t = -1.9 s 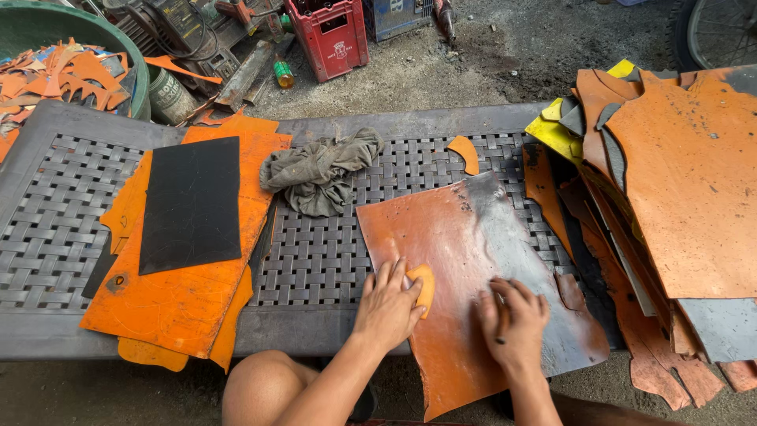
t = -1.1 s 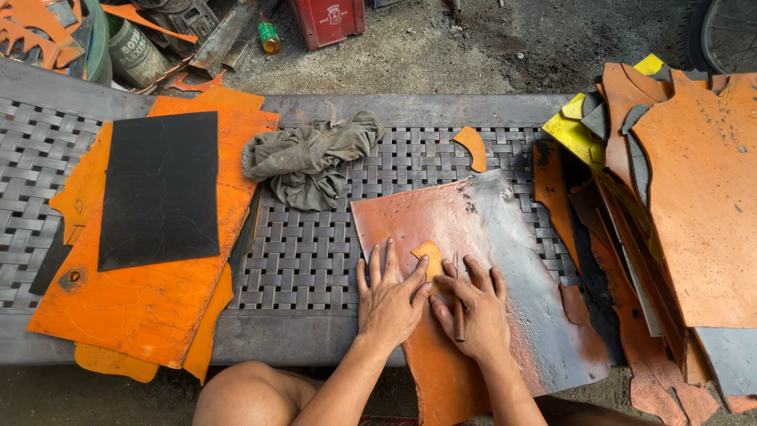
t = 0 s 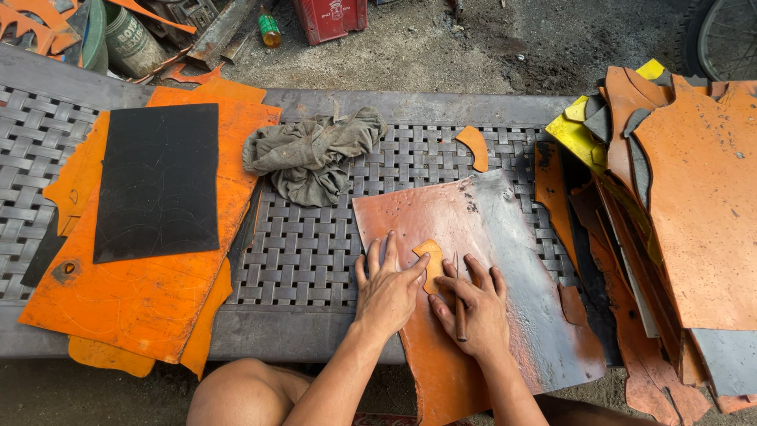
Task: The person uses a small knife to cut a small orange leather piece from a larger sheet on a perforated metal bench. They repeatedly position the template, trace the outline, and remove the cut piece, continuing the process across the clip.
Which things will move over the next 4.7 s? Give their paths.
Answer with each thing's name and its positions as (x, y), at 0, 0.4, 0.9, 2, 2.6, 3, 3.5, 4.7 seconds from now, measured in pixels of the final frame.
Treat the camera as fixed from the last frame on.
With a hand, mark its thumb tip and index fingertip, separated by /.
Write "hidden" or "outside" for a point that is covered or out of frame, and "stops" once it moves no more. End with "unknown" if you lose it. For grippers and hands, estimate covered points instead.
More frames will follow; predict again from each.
wooden-handled pointed knife: (459, 308) (460, 309) (460, 309) (461, 310) (459, 311) (509, 283) (479, 220) (471, 354)
left hand: (418, 280)/(427, 259) (416, 281)/(429, 262) (417, 280)/(429, 263) (430, 286)/(429, 258) (430, 298)/(423, 279) (423, 281)/(424, 259) (420, 284)/(424, 260) (428, 271)/(428, 276)
right hand: (431, 301)/(439, 280) (431, 301)/(439, 281) (431, 301)/(439, 282) (433, 302)/(441, 281) (438, 311)/(437, 277) (482, 254)/(465, 252) (461, 210)/(451, 228) (452, 326)/(445, 323)

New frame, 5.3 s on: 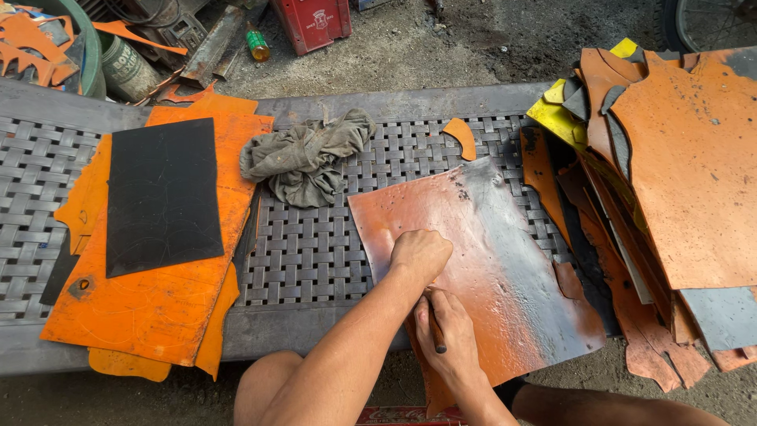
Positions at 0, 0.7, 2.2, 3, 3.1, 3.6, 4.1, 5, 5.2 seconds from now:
small curved orange template: (425, 247) (419, 246) (422, 249) (423, 245) (423, 242) (435, 249) (438, 249) (435, 254) (434, 273)
wooden-handled pointed knife: (435, 325) (512, 206) (422, 189) (584, 203) (623, 266) (636, 384) (665, 393) (608, 341) (523, 278)
left hand: (425, 256)/(429, 260) (449, 265)/(443, 271) (444, 271)/(433, 266) (448, 269)/(436, 260) (448, 265)/(437, 262) (443, 269)/(425, 245) (451, 275)/(423, 262) (436, 281)/(416, 268) (430, 287)/(413, 276)
right hand: (420, 300)/(426, 290) (474, 189)/(468, 197) (402, 197)/(411, 210) (521, 197)/(546, 202) (562, 249)/(567, 242) (592, 365)/(590, 349) (619, 370)/(604, 358) (575, 326)/(579, 313) (502, 271)/(520, 267)

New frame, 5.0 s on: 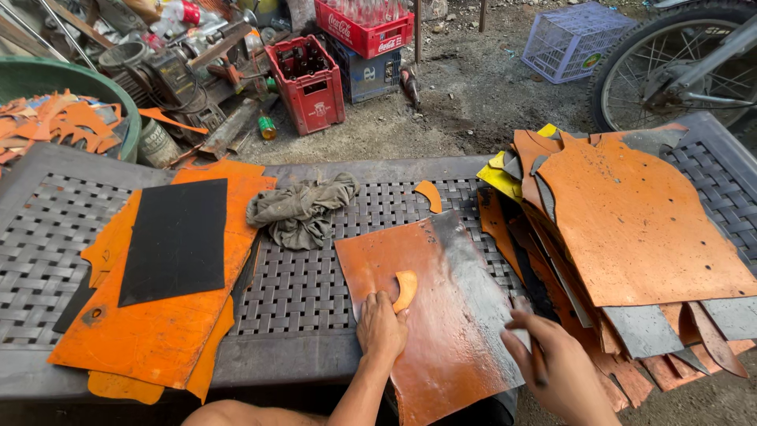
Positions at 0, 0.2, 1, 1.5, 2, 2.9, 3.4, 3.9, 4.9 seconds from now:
small curved orange template: (406, 289) (405, 305) (408, 305) (410, 303) (412, 304) (412, 309) (411, 311) (418, 323) (417, 289)
wooden-handled pointed knife: (535, 349) (478, 307) (467, 304) (470, 303) (471, 304) (472, 314) (472, 315) (474, 318) (441, 326)
left hand: (407, 312)/(390, 302) (402, 317)/(387, 308) (396, 318)/(387, 316) (399, 313)/(389, 312) (401, 314)/(391, 314) (400, 323)/(391, 323) (400, 324)/(389, 324) (394, 322)/(395, 315) (414, 307)/(410, 282)
right hand: (508, 336)/(514, 328) (460, 302)/(475, 300) (456, 293)/(472, 294) (461, 292)/(476, 293) (462, 293)/(477, 294) (464, 298)/(478, 299) (462, 300)/(477, 300) (462, 306)/(477, 306) (422, 318)/(424, 299)

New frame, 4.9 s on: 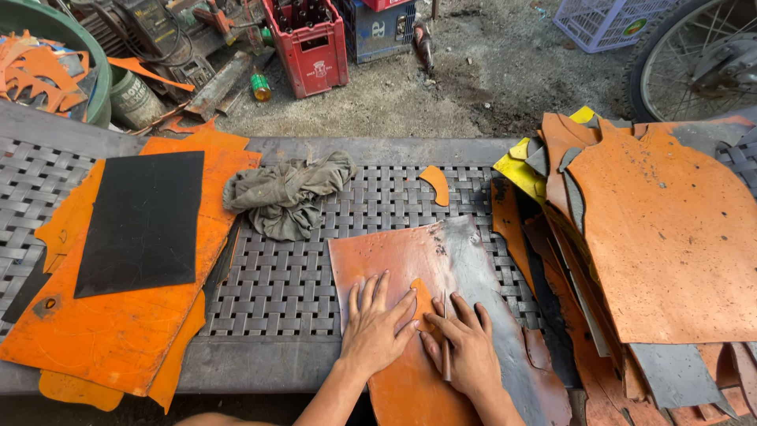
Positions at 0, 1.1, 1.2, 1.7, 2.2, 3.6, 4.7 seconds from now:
wooden-handled pointed knife: (446, 348) (445, 346) (446, 346) (445, 346) (445, 346) (469, 281) (460, 371)
left hand: (417, 323)/(414, 292) (416, 321)/(413, 294) (417, 320)/(413, 295) (395, 313)/(412, 292) (397, 312)/(413, 294) (411, 325)/(410, 325) (412, 328)/(420, 300)
right hand: (426, 336)/(429, 314) (423, 335)/(428, 312) (424, 335)/(429, 312) (424, 335)/(427, 312) (424, 334)/(427, 313) (449, 265)/(436, 276) (439, 343)/(441, 352)

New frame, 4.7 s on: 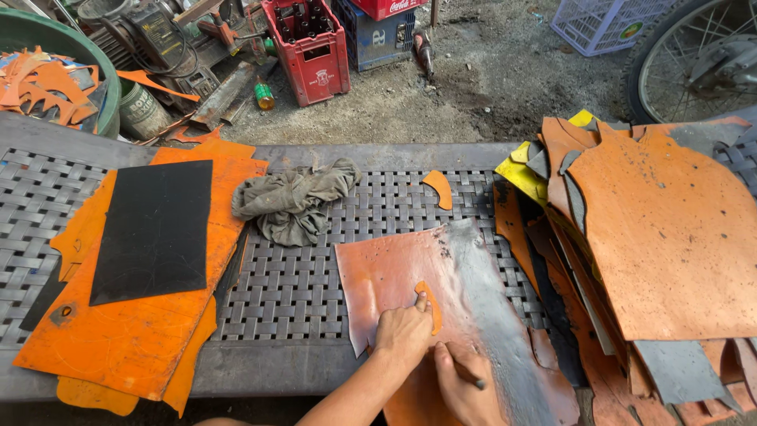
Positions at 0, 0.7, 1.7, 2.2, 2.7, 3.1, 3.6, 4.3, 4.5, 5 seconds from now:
small curved orange template: (431, 306) (434, 328) (421, 317) (418, 313) (419, 317) (419, 307) (419, 307) (402, 360) (398, 367) (417, 360)
wooden-handled pointed knife: (464, 369) (450, 370) (418, 274) (414, 275) (395, 278) (421, 244) (430, 238) (510, 356) (511, 339) (506, 356)
left hand: (415, 329)/(422, 302) (429, 307)/(427, 311) (450, 329)/(446, 331) (451, 333)/(445, 335) (451, 333)/(445, 337) (447, 337)/(442, 338) (441, 327)/(435, 320) (402, 392)/(389, 355) (400, 404)/(385, 352) (394, 361)/(411, 344)
right hand: (442, 342)/(445, 352) (433, 351)/(424, 342) (395, 284)/(411, 295) (393, 284)/(402, 299) (387, 283)/(398, 283) (398, 249)/(411, 262) (414, 246)/(425, 257) (491, 338)/(507, 331) (490, 327)/(508, 321) (484, 345)/(501, 338)

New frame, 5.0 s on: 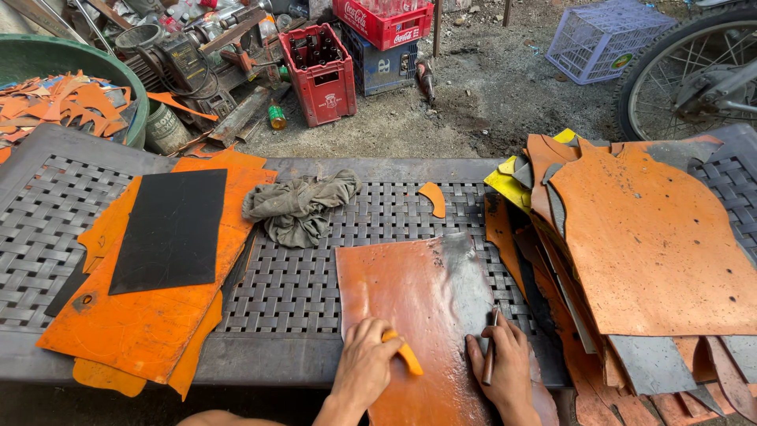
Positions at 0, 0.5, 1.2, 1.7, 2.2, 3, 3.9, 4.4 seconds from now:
small curved orange template: (406, 351) (418, 324) (437, 303) (436, 303) (435, 303) (435, 303) (435, 303) (437, 297)
wooden-handled pointed knife: (490, 351) (461, 355) (457, 340) stops
left hand: (384, 352)/(401, 337) (411, 347)/(406, 315) (428, 322)/(429, 301) (427, 322)/(427, 300) (427, 322)/(427, 300) (427, 322)/(426, 299) (418, 319)/(427, 297) (431, 332)/(426, 317)
right hand: (470, 342)/(486, 335) (438, 352)/(443, 327) (434, 332)/(441, 310) (432, 332)/(440, 310) (431, 332)/(440, 312) (431, 332)/(440, 311) (435, 333)/(441, 314) (439, 340)/(442, 311)

